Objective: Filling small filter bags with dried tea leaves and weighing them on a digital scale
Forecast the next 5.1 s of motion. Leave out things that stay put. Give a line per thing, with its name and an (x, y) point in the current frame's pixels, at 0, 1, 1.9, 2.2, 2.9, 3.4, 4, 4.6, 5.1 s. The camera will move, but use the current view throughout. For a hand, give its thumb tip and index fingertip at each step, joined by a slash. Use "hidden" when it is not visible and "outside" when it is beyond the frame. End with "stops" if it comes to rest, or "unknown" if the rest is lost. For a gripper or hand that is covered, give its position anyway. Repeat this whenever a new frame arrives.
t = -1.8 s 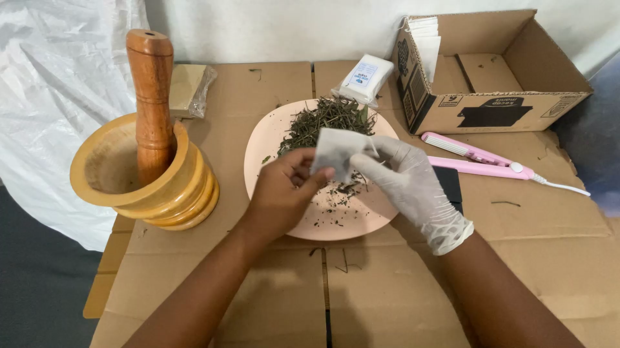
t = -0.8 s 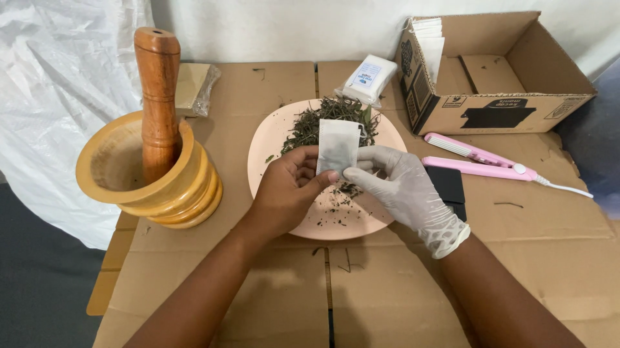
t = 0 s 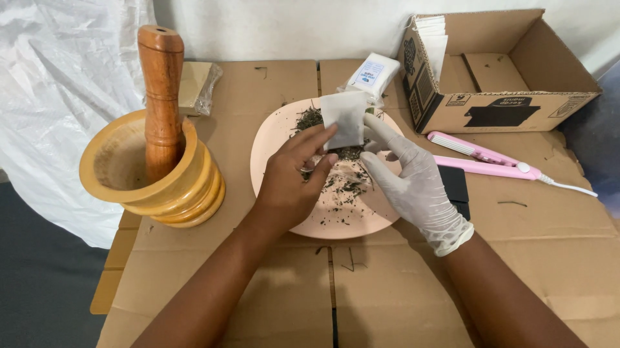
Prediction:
filled white tea bag: (343, 120) (358, 101) (415, 42) (443, 14) (464, 24) (449, 45) (451, 38) (455, 27) (455, 27)
left hand: (333, 157)/(336, 126) (346, 133)/(346, 111) (398, 66)/(405, 69) (424, 36)/(427, 35) (443, 26)/(437, 23) (437, 30)/(438, 27) (427, 36)/(422, 28) (362, 69)/(357, 56) (344, 105)/(341, 87)
right hand: (361, 156)/(365, 111) (368, 149)/(367, 109) (417, 68)/(417, 43) (450, 23)/(446, 14) (466, 29)/(459, 22) (440, 59)/(433, 54) (425, 48)/(415, 30) (361, 88)/(354, 63) (350, 131)/(343, 112)

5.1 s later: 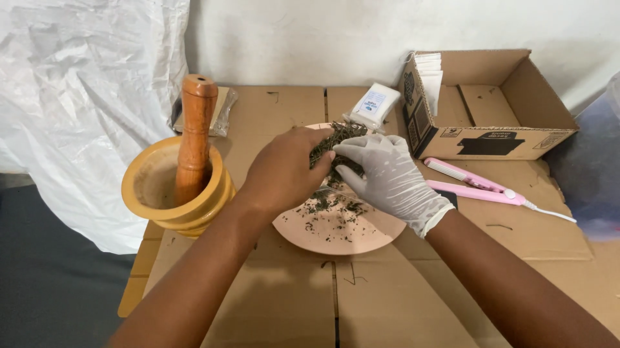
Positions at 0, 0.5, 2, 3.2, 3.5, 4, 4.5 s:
plastic pack of filter bags: (375, 104) (375, 104) (375, 104) (375, 104) (375, 104) (373, 94) (352, 76)
clear plastic spoon: hidden hidden (326, 178) (331, 190) (342, 190) stops
left hand: (331, 152)/(329, 132) (324, 165)/(325, 146) (296, 190)/(303, 176) (299, 189)/(306, 173) (322, 178)/(327, 164) (337, 151)/(339, 134) (337, 133)/(322, 107)
right hand: (339, 169)/(333, 151) (342, 179)/(335, 162) (354, 187)/(340, 180) (344, 194)/(335, 183) (363, 148)/(356, 141) (367, 129)/(359, 117) (356, 117)/(355, 88)

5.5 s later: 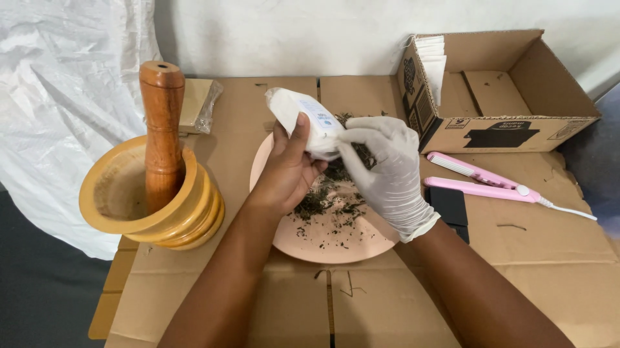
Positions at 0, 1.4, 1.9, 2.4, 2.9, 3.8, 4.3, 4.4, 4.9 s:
left hand: (301, 115)/(295, 110) (303, 117)/(295, 110) (304, 116)/(301, 115) (302, 115)/(300, 112) (305, 116)/(296, 109) (309, 116)/(309, 117) (304, 115)/(309, 120) (302, 115)/(309, 121) (344, 156)/(294, 111)
right hand: (339, 140)/(339, 141) (339, 142)/(342, 139) (342, 141)/(343, 138) (340, 146)/(339, 126) (337, 148)/(335, 125) (345, 142)/(344, 139) (350, 144)/(349, 140) (350, 143)/(349, 140) (359, 138)/(350, 140)

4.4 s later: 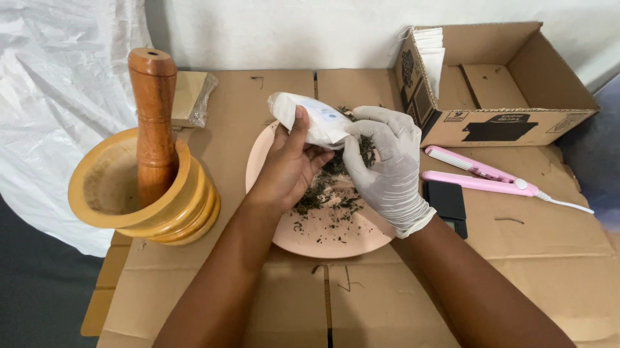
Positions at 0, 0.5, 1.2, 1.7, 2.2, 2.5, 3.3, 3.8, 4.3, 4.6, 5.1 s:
plastic pack of filter bags: (310, 120) (314, 110) (338, 105) (330, 109) (339, 95) (336, 89) (339, 91) (307, 86) (319, 95) (320, 96) (337, 90)
white drawstring filter bag: hidden hidden hidden (380, 104) (375, 104) (375, 108) (378, 113) (347, 127) (324, 177) (335, 181) (335, 181)
left hand: (299, 104)/(306, 112) (341, 146)/(291, 102) (322, 125)/(320, 118) (307, 118)/(307, 122) (335, 130)/(325, 131) (338, 135)/(326, 135) (343, 140)/(332, 139) (287, 112)/(287, 115) (290, 109)/(289, 112) (302, 116)/(293, 117) (338, 133)/(325, 91)
right hand: (348, 133)/(347, 130) (357, 128)/(348, 130) (347, 147)/(342, 152) (406, 115)/(388, 107) (346, 127)/(359, 106) (346, 128)/(359, 112) (361, 119)/(364, 122) (357, 131)/(347, 124) (330, 164)/(318, 159) (327, 142)/(344, 127) (350, 125)/(356, 94)

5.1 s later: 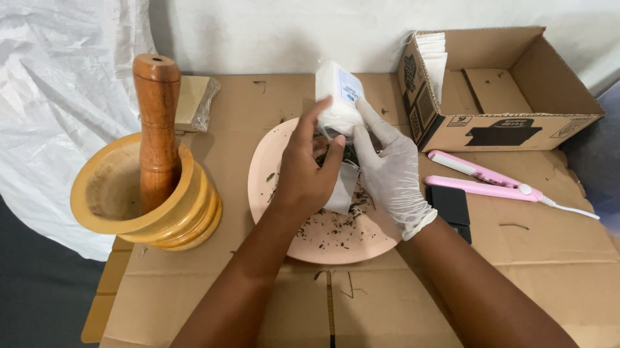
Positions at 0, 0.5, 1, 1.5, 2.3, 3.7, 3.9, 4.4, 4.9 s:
plastic pack of filter bags: (339, 97) (339, 83) stops
white drawstring filter bag: (342, 189) (342, 189) (342, 189) (334, 192) (340, 162) (334, 169) (336, 166) (343, 173) (332, 186)
left hand: (340, 139)/(327, 97) (335, 131)/(318, 86) (332, 154)/(326, 139) (327, 169)/(328, 157) (328, 141)/(333, 141) (330, 172)/(331, 169) (329, 169)/(326, 173) (349, 188)/(343, 178) (343, 201)/(345, 154)
right hand: (352, 131)/(358, 100) (354, 97)/(353, 78) (341, 108)/(336, 95) (352, 154)/(345, 143) (361, 163)/(360, 141) (348, 174)/(342, 164) (348, 176)/(341, 166) (355, 176)/(342, 167) (355, 180)/(331, 181)

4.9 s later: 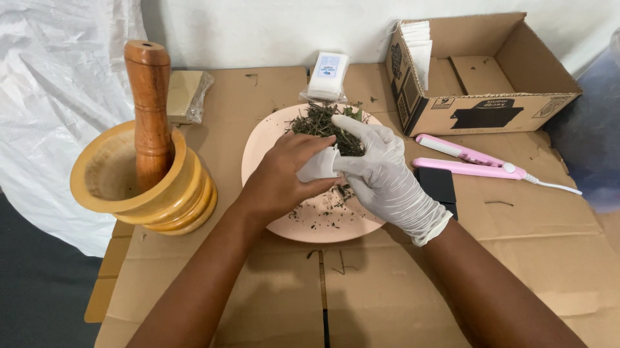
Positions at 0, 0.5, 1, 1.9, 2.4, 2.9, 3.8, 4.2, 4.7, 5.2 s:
white drawstring filter bag: (321, 165) (310, 163) (287, 154) (271, 147) (285, 164) (293, 165) (273, 152) (273, 152) (274, 156) (275, 158)
clear plastic spoon: hidden hidden (328, 169) (317, 166) (341, 162) (326, 168) (316, 169) (309, 171) (321, 170) (322, 154)
left hand: (334, 183)/(335, 138) (325, 179)/(326, 141) (302, 174)/(291, 135) (292, 164)/(271, 128) (300, 178)/(290, 150) (310, 173)/(299, 151) (294, 161)/(275, 129) (292, 158)/(275, 129) (295, 161)/(281, 132) (293, 161)/(281, 134)
right hand: (344, 162)/(321, 162) (345, 158)/(321, 160) (350, 175)/(355, 171) (346, 169)/(336, 163) (373, 166)/(374, 166) (350, 173)/(344, 169) (343, 157)/(339, 149) (333, 168)/(325, 160) (352, 155)/(348, 146) (356, 153)/(349, 143)

